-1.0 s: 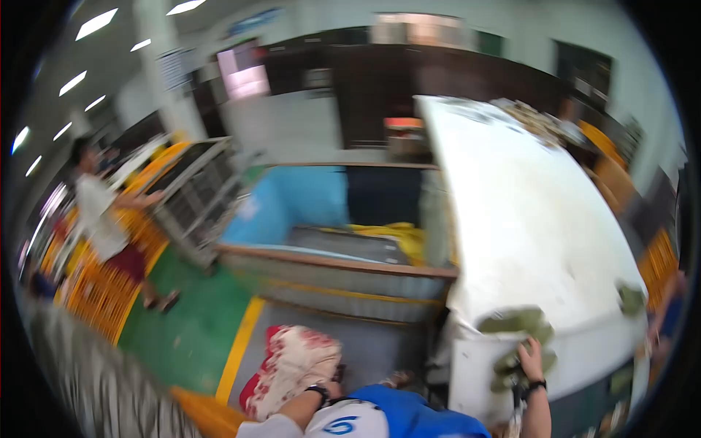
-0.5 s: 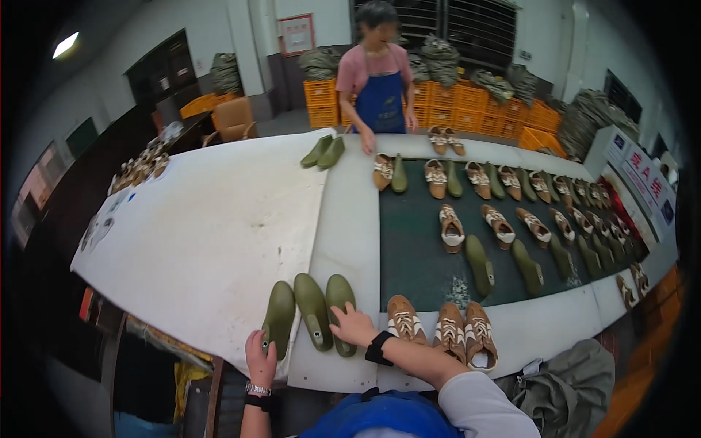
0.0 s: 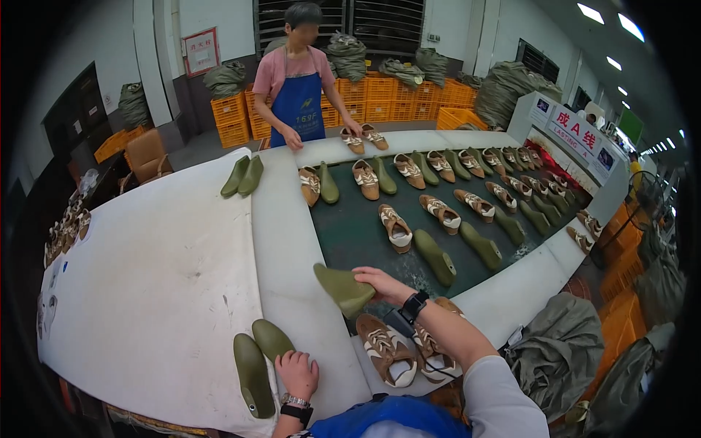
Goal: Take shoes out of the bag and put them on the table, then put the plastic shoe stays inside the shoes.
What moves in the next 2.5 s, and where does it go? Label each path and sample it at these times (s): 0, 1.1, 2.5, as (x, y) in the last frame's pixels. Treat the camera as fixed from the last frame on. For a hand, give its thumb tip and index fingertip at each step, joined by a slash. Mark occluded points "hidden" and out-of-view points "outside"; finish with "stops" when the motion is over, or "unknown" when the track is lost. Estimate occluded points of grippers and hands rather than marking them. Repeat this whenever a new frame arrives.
green plastic shoe last: (344, 289) (368, 278) (368, 278)
brown sneaker with white stripes: (386, 349) (383, 350) (343, 250)
left hand: (313, 363)/(307, 356) (302, 363)/(300, 360) (240, 379)/(221, 364)
right hand: (356, 276)/(352, 272) (397, 394)/(392, 383) (273, 382)/(258, 357)

